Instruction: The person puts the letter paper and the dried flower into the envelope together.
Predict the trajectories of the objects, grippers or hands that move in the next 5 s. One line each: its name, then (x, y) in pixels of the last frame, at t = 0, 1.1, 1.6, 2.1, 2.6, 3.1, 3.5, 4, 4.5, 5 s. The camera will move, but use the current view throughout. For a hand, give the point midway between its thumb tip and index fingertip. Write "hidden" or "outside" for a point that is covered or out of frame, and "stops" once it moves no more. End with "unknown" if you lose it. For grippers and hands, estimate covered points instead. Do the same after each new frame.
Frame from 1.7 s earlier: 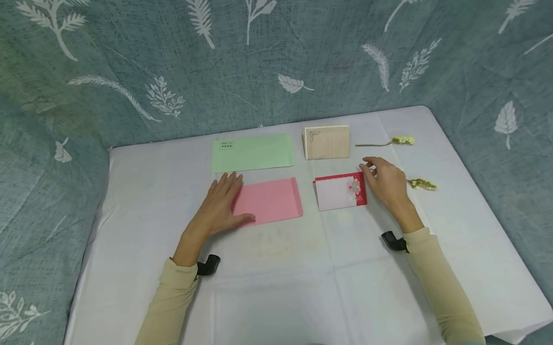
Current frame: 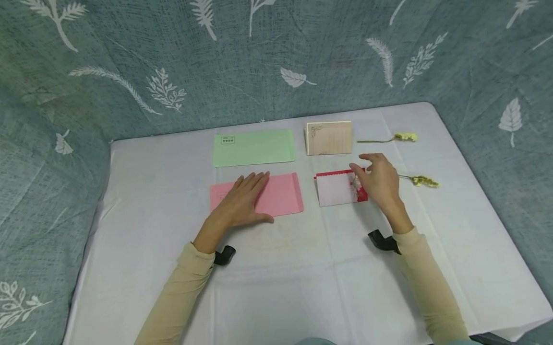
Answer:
right hand: (342, 162) (316, 168) (307, 172) (298, 179) (288, 186) (287, 186) (286, 182) (285, 184) (284, 187) (295, 181)

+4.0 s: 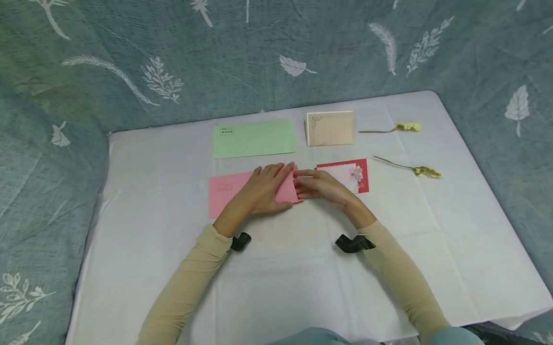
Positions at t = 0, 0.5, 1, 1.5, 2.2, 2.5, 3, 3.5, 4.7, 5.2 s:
red and white floral letter card: (342, 177) (342, 177) (342, 177) (342, 177) (342, 177) (342, 177) (348, 174) (348, 175) (334, 170) (324, 174)
right hand: (285, 176) (284, 179) (295, 173) (337, 159) (349, 171) (349, 174) (353, 168) (354, 168) (342, 162) (333, 166)

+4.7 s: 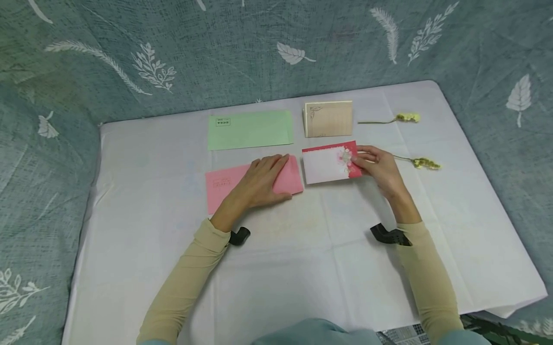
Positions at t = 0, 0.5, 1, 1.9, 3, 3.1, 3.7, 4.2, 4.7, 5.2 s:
red and white floral letter card: (332, 163) (322, 167) (321, 169) (318, 172) (308, 172) (307, 172) (302, 173) stops
right hand: (340, 154) (331, 158) (328, 160) (325, 163) (318, 157) (317, 158) (313, 163) (305, 163) (298, 165) (293, 167)

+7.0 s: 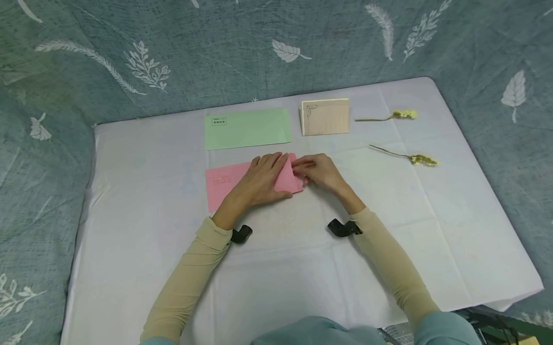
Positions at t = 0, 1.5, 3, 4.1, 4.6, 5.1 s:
yellow dried flower: (409, 156) (409, 156) (389, 155) (337, 168) (321, 168) (302, 171)
right hand: (283, 167) (390, 145) (383, 157) (333, 165) (318, 165) (299, 167)

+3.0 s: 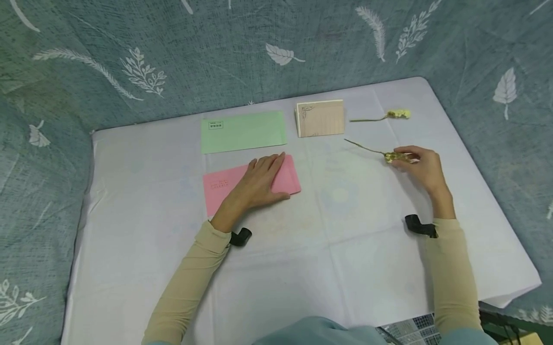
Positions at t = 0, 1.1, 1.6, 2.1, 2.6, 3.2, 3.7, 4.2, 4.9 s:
yellow dried flower: (384, 154) (332, 168) (316, 167) (297, 171) (295, 173) (295, 171) stops
right hand: (378, 157) (329, 165) (314, 165) (295, 168) (281, 173) (279, 170) (276, 166) (287, 167) (279, 170)

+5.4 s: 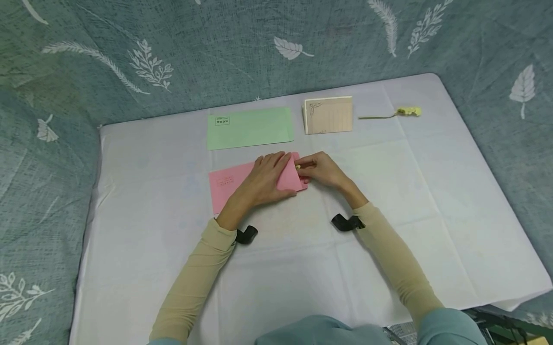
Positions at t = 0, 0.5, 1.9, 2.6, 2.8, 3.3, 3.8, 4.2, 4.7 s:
left hand: (282, 173) (282, 173) (282, 172) (285, 173) (286, 174) (285, 176) (281, 168) (263, 144) (263, 128)
right hand: (283, 168) (291, 165) (280, 165) (282, 166) (285, 167) (294, 161) (302, 157) (300, 143) (289, 122)

